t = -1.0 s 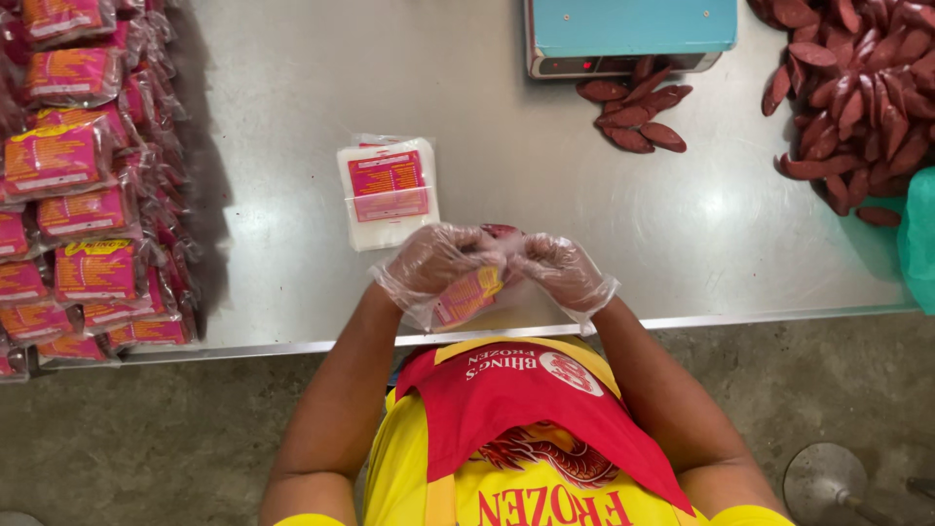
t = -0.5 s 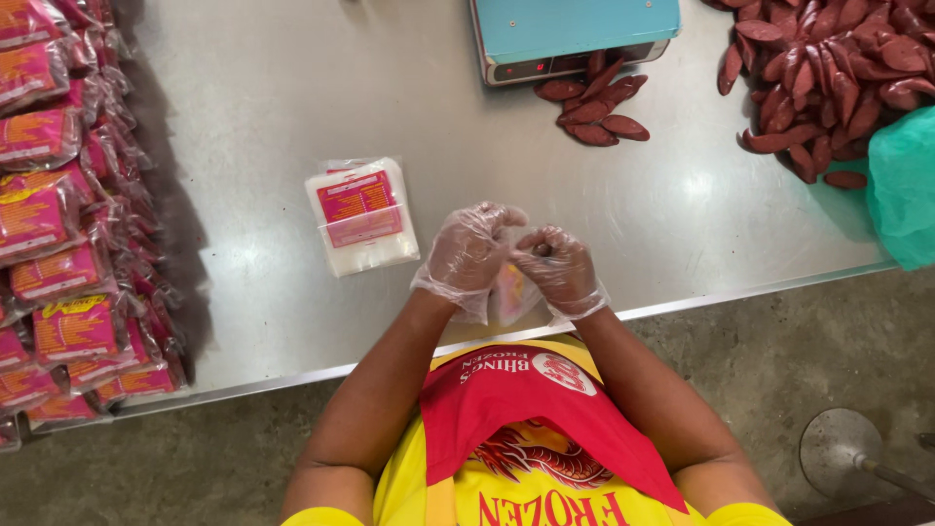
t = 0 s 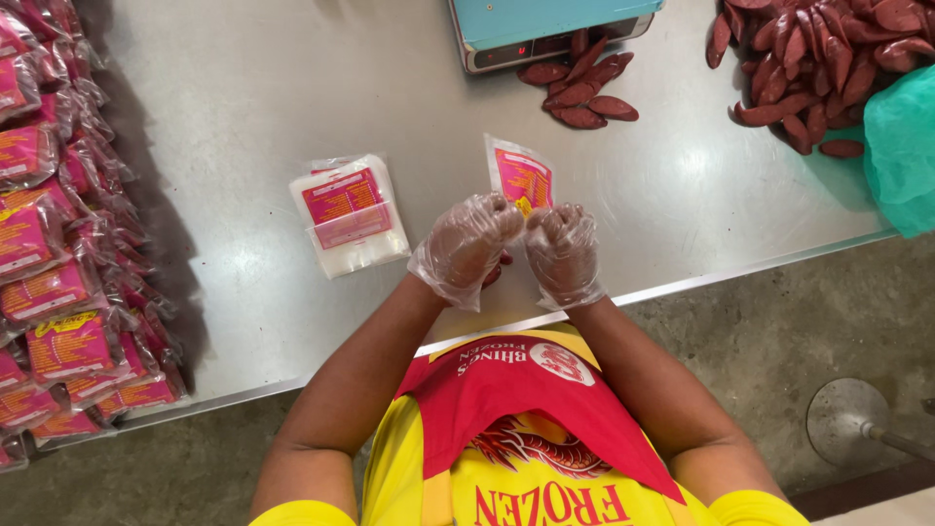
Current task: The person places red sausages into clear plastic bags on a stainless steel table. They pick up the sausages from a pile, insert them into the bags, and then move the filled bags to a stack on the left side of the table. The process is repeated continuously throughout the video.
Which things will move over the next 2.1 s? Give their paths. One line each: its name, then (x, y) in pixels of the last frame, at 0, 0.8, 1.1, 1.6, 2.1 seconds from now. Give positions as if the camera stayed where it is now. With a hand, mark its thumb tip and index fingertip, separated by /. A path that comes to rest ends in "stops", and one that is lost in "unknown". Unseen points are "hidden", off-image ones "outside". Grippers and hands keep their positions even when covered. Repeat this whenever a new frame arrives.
clear plastic bag with pink label: (522, 181) (563, 239) (566, 238) (557, 243) (547, 247)
red sausage: hidden hidden (446, 267) (531, 317) (511, 291)
left hand: (498, 234)/(505, 219) (459, 282)/(463, 252) (451, 279)/(440, 270) (526, 337)/(528, 320) (517, 302)/(500, 299)
right hand: (535, 227)/(537, 221) (559, 263)/(542, 257) (552, 262)/(549, 251) (540, 278)/(540, 255) (528, 289)/(514, 263)

